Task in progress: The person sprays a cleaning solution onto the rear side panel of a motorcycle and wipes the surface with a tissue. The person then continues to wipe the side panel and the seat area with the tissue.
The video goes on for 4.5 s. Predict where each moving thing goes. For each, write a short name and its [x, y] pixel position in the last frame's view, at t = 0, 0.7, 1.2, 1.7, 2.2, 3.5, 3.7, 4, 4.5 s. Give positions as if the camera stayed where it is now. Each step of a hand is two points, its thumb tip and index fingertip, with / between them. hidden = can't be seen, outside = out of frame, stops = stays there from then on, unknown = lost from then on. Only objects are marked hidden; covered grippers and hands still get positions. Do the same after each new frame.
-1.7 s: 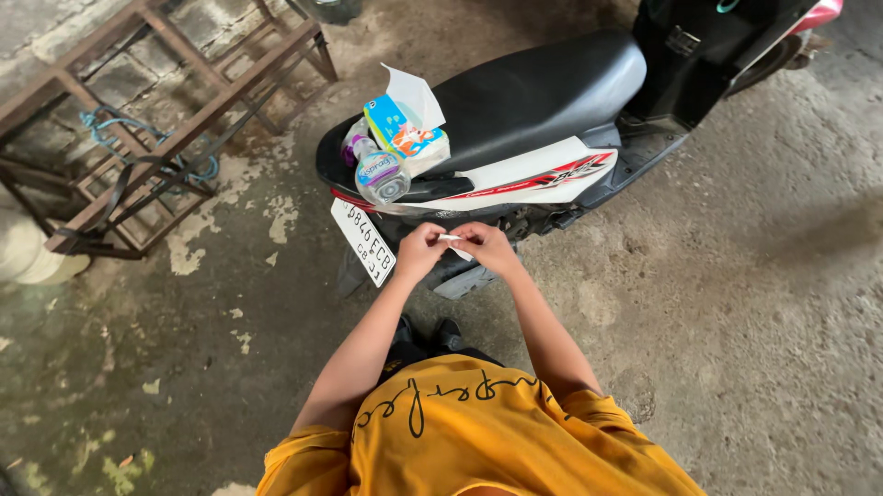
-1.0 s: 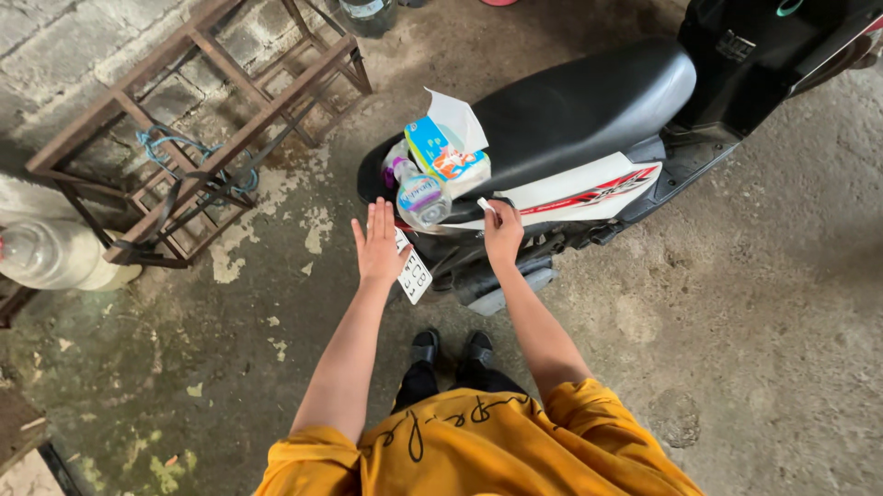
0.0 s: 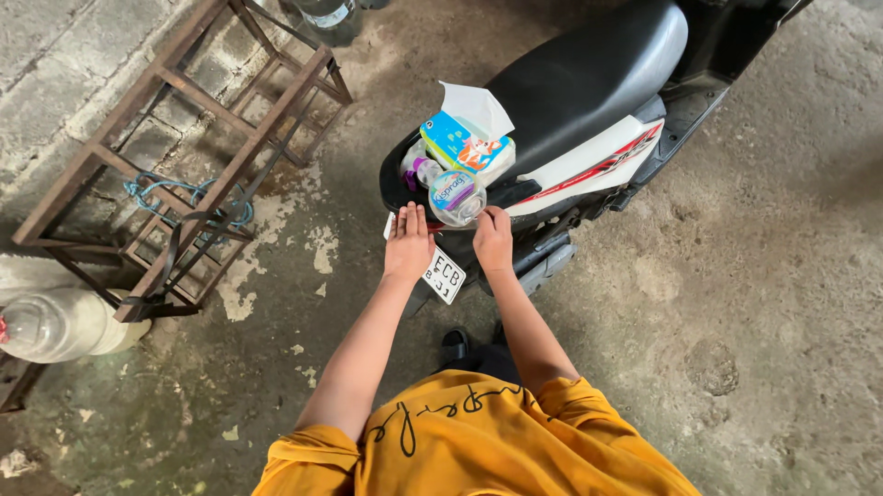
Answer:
folded white tissue: [481, 215] [480, 217] [504, 238] [530, 241] [550, 240] [551, 169] [556, 166] [575, 156] [563, 161]
left hand: [429, 235]/[418, 206] [417, 234]/[413, 210] [423, 234]/[413, 208] [423, 237]/[414, 209] [478, 279]/[468, 238] [541, 226]/[525, 167] stops
right hand: [481, 220]/[478, 212] [485, 222]/[483, 215] [506, 227]/[508, 221] [534, 235]/[534, 230] [555, 234]/[554, 232] [557, 183]/[548, 168] [565, 179]/[554, 165] [577, 167]/[572, 157] [562, 162]/[563, 157]

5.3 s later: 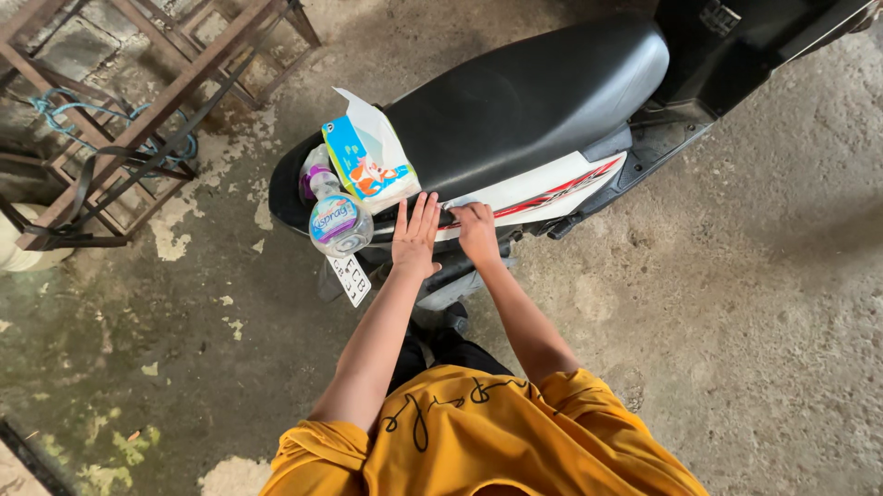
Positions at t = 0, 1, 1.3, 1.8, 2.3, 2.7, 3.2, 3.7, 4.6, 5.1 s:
folded white tissue: [461, 204] [457, 204] [462, 207] [459, 204] [460, 203] [475, 204] [490, 197] [465, 202] [501, 187] [467, 204]
right hand: [462, 217]/[453, 210] [457, 215]/[449, 208] [460, 219]/[455, 211] [454, 209]/[454, 202] [460, 219]/[449, 207] [472, 217]/[465, 207] [490, 207]/[490, 198] [466, 202]/[464, 196] [501, 200]/[494, 185] [469, 223]/[460, 207]

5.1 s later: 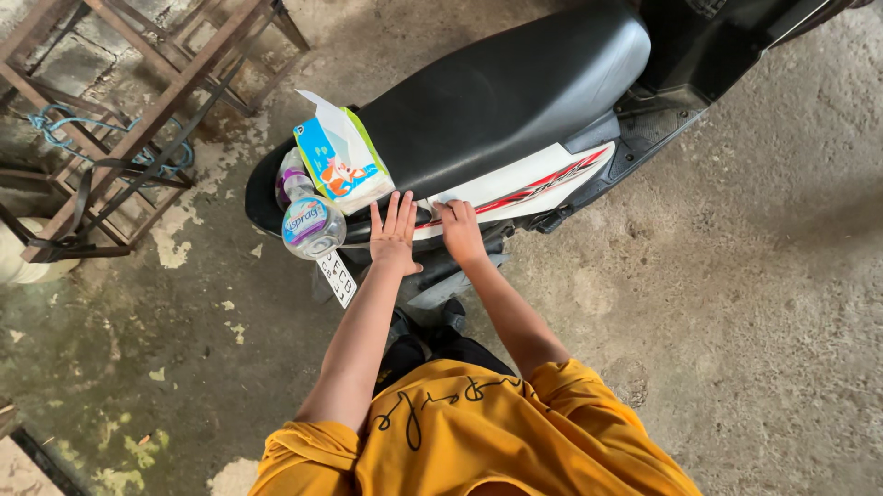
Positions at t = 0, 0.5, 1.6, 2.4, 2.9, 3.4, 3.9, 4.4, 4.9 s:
folded white tissue: [443, 200] [487, 185] [480, 192] [454, 195] [433, 204] [482, 187] [451, 205] [427, 220] [430, 209]
right hand: [446, 219]/[436, 203] [491, 202]/[485, 188] [484, 210]/[479, 194] [450, 206]/[444, 196] [431, 217]/[422, 205] [480, 200]/[471, 184] [449, 219]/[443, 208] [426, 233]/[424, 219] [436, 228]/[426, 211]

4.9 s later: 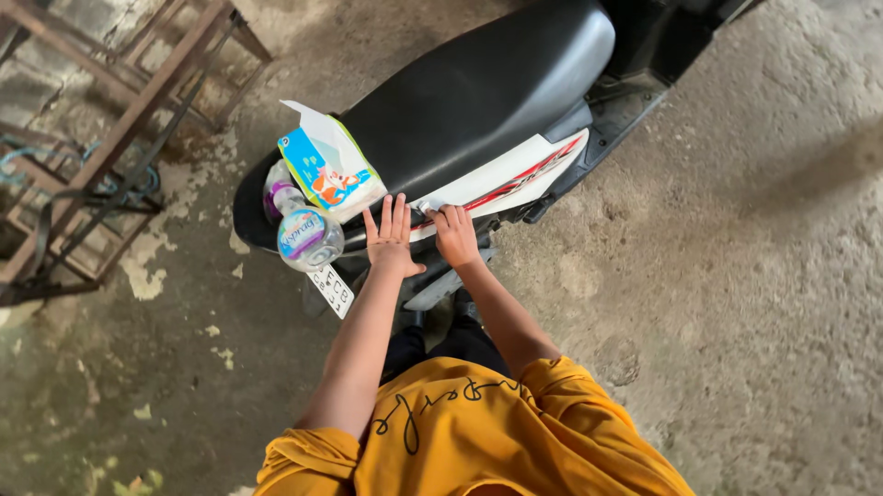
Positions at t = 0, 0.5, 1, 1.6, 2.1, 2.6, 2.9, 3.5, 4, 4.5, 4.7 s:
folded white tissue: [433, 207] [490, 177] [494, 191] [492, 173] [483, 172] [434, 199] [437, 198] [470, 181] [443, 197] [430, 209] [430, 208]
right hand: [441, 225]/[430, 210] [496, 190]/[489, 180] [496, 187]/[492, 181] [500, 182]/[498, 173] [481, 181]/[476, 169] [436, 215]/[426, 201] [439, 214]/[431, 197] [467, 194]/[463, 180] [445, 212]/[435, 194] [429, 228]/[421, 207] [430, 228]/[423, 208]

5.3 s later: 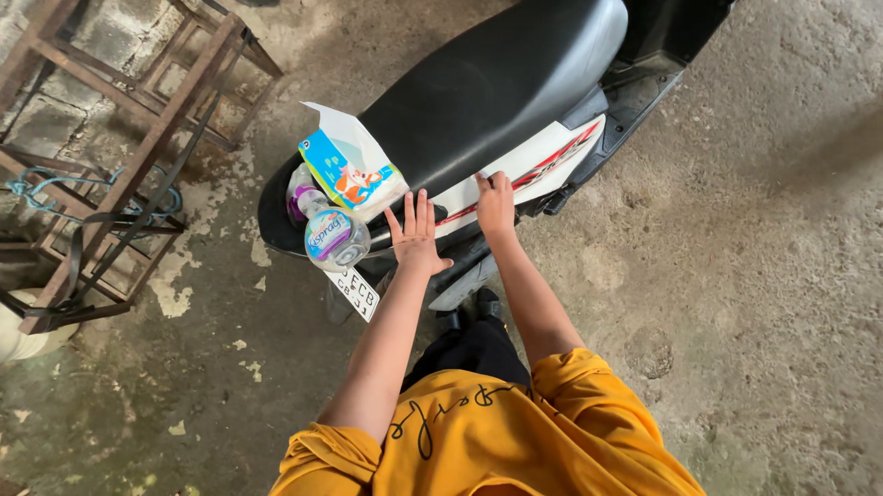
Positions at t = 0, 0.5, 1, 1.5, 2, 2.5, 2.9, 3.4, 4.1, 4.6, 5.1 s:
folded white tissue: [487, 176] [473, 184] [456, 193] [497, 168] [513, 154] [482, 176] [486, 171] [529, 148] [488, 182] [511, 171] [525, 159]
right hand: [485, 192]/[478, 173] [472, 191]/[468, 179] [454, 209]/[446, 194] [495, 182]/[487, 168] [514, 170]/[505, 155] [485, 196]/[475, 177] [489, 191]/[482, 177] [530, 165]/[522, 149] [497, 202]/[485, 184] [517, 189]/[508, 171] [526, 175]/[523, 160]

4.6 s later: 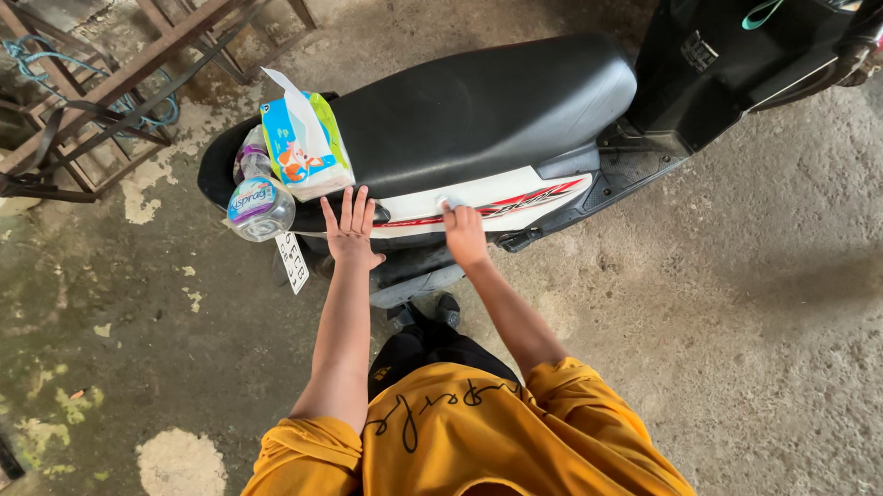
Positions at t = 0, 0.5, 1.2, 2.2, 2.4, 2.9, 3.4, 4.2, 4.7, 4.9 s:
folded white tissue: [450, 203] [469, 196] [437, 196] [488, 185] [462, 191] [435, 198] [496, 186] [424, 206] [444, 204] [473, 199]
right hand: [450, 221]/[446, 202] [464, 211]/[466, 196] [434, 213]/[427, 192] [482, 199]/[484, 180] [458, 212]/[456, 188] [434, 217]/[428, 196] [489, 197]/[489, 179] [425, 230]/[422, 205] [444, 221]/[442, 203] [469, 217]/[471, 196]

